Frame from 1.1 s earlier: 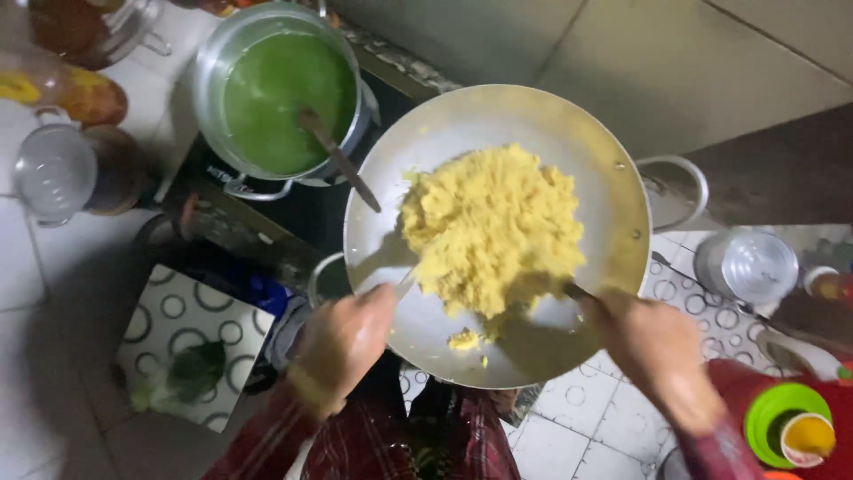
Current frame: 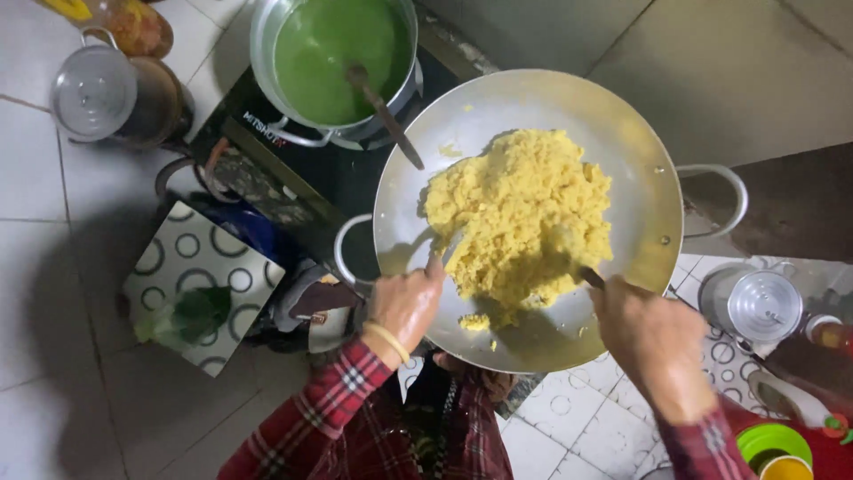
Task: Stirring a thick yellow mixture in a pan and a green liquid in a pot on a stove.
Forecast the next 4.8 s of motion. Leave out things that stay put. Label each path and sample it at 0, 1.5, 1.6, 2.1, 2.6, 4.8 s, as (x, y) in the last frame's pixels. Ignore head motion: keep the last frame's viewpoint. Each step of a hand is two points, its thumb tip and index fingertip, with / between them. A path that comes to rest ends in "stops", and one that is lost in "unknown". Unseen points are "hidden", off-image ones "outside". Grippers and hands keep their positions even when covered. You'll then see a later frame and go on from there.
pale rice paddle: (450, 249) (451, 256) (474, 288) (484, 275) hidden (485, 238)
dark-handled metal spatula: (581, 271) (533, 295) (539, 296) (534, 297) (560, 259) (585, 311)
left hand: (435, 280)/(433, 247) (399, 299)/(400, 295) (413, 324)/(404, 342) (441, 314)/(427, 319) (425, 260)/(427, 257) (349, 452)/(352, 429)
right hand: (592, 287)/(624, 310) (554, 315)/(577, 332) (553, 310)/(576, 332) (553, 312)/(565, 335) (576, 262)/(579, 267) (439, 457)/(437, 439)

